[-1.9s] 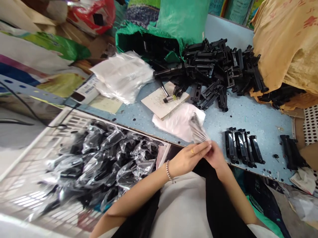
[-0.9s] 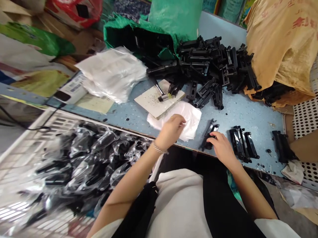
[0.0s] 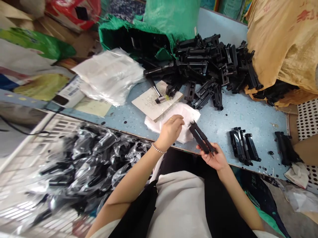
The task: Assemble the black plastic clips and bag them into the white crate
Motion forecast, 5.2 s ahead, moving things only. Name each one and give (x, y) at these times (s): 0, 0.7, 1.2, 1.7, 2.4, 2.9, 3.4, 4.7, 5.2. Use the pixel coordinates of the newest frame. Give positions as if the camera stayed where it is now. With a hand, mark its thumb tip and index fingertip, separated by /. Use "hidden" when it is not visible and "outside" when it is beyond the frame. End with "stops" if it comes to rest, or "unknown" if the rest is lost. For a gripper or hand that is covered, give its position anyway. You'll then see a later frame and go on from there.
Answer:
black plastic clip: (202, 138) (171, 135) (38, 141) hidden hidden hidden hidden hidden hidden
black plastic clip: (239, 145) (239, 145) (239, 145) (236, 141) (218, 140) (218, 144) (205, 139) (140, 153) hidden
clear plastic bag: (181, 122) (175, 132) (46, 141) hidden hidden hidden hidden hidden hidden
clear plastic bag: hidden hidden (174, 122) (174, 122) (179, 121) (178, 121) (179, 123) (145, 147) hidden
left hand: (181, 123)/(185, 124) (178, 162)/(183, 150) (63, 134)/(57, 140) (147, 144)/(148, 144) (186, 125)/(183, 129) (187, 127)/(187, 130) (178, 128)/(185, 127) (155, 173)/(162, 158) unknown
right hand: (208, 142)/(201, 143) (189, 169)/(185, 148) (198, 150)/(197, 147) (231, 148)/(237, 141) (224, 141)/(213, 136) (220, 150)/(215, 145) (210, 141)/(200, 144) (188, 165)/(181, 152) (220, 149)/(219, 142)

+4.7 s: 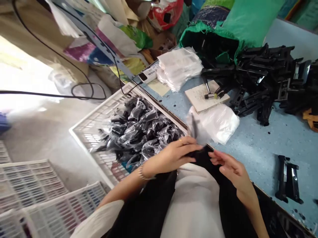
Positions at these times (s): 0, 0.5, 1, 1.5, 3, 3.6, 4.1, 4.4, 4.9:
black plastic clip: (288, 180) (288, 180) (272, 164) (232, 146) hidden hidden hidden hidden hidden
black plastic clip: (264, 112) (264, 112) (264, 112) (264, 112) (266, 114) (255, 148) (259, 160) (257, 150) (260, 148)
right hand: (221, 164)/(216, 149) (255, 166)/(253, 159) (269, 175)/(264, 169) (235, 149)/(223, 150) (264, 116)/(268, 117) (270, 167)/(263, 158) (271, 162)/(261, 155) (254, 173)/(250, 166) (255, 169)/(250, 173)

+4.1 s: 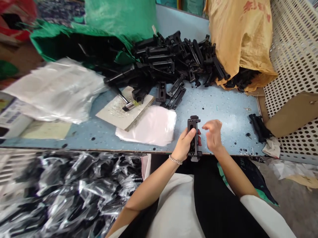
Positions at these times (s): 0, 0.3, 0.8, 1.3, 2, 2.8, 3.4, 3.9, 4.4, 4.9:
black plastic clip: (194, 138) (190, 131) (185, 130) (183, 128) (189, 126) (216, 134) stops
black plastic clip: (176, 97) (176, 97) (176, 97) (176, 97) (176, 97) (193, 125) (184, 124) (201, 137) stops
black plastic clip: hidden hidden hidden hidden hidden hidden hidden (197, 72) (187, 130) (178, 130)
left hand: (196, 127)/(198, 131) (191, 121)/(195, 126) (188, 125)/(191, 126) (185, 120)/(189, 122) (192, 119)/(187, 115) (197, 123)/(199, 124) (188, 120)/(181, 113) (200, 132)/(199, 120) (193, 122)/(195, 116) (181, 117)/(183, 120)
right hand: (203, 133)/(199, 131) (198, 150)/(196, 145) (192, 149)/(195, 153) (192, 147)/(194, 150) (198, 117)/(196, 125) (202, 119)/(200, 115) (190, 140)/(193, 141) (197, 66)/(198, 68) (195, 122)/(196, 118) (185, 150)/(189, 146)

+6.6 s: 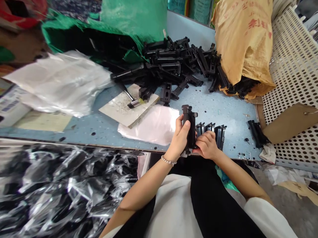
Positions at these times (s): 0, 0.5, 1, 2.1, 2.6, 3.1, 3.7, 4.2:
black plastic clip: (188, 129) (184, 128) (195, 129) stops
black plastic clip: hidden hidden (214, 89) (184, 137) (189, 132) (183, 152) (180, 137) (190, 132)
left hand: (188, 120)/(186, 115) (184, 123)/(182, 120) (191, 125)/(190, 117) (187, 131)/(183, 131) (187, 124)/(191, 129) (177, 135)/(180, 142) (161, 125)/(163, 126) (163, 126)/(163, 122)
right hand: (192, 151)/(195, 146) (193, 118)/(197, 121) (222, 88)/(213, 96) (184, 158)/(187, 155) (216, 133)/(221, 124) (195, 154)/(192, 144) (190, 139)/(183, 147) (196, 135)/(183, 145)

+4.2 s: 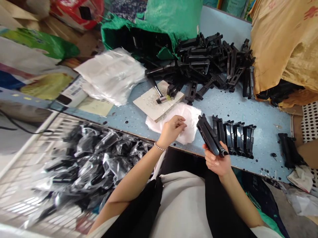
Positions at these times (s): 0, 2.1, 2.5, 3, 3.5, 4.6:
black plastic clip: (229, 137) (229, 137) (229, 137) (229, 137) (229, 137) (206, 144)
black plastic clip: (219, 130) (219, 130) (212, 131) (202, 144) (179, 144) hidden
clear plastic bag: hidden (177, 124) (177, 122) (179, 123) (180, 135) hidden
left hand: (185, 125)/(185, 121) (158, 169)/(155, 173) (190, 127)/(189, 129) (179, 126)/(186, 123) (184, 169)/(193, 157) (186, 125)/(186, 128)
right hand: (217, 140)/(202, 148) (216, 142)/(223, 131) (215, 141)/(219, 132) (210, 145)/(200, 149) (186, 172)/(183, 152) (215, 150)/(202, 152)

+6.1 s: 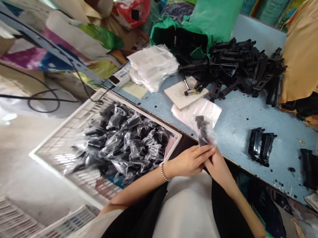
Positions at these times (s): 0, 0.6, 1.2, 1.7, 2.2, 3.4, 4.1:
black plastic clip: (267, 149) (267, 149) (267, 149) (267, 149) (267, 149) (262, 149) (225, 132)
black plastic clip: (256, 144) (256, 144) (240, 147) (226, 133) (216, 127) hidden hidden
clear plastic bag: (196, 114) (196, 114) (198, 115) (200, 116) (215, 126) hidden hidden
left hand: (202, 162)/(216, 153) (147, 129)/(147, 132) (207, 120)/(206, 124) (203, 119)/(205, 119) (213, 146)/(228, 141) (186, 151)/(185, 147) (206, 117)/(202, 120)
right hand: (202, 155)/(201, 145) (227, 148)/(223, 143) (255, 146)/(236, 136) (232, 140)/(220, 147) (220, 135)/(210, 141) (272, 146)/(263, 137) (233, 140)/(219, 143)

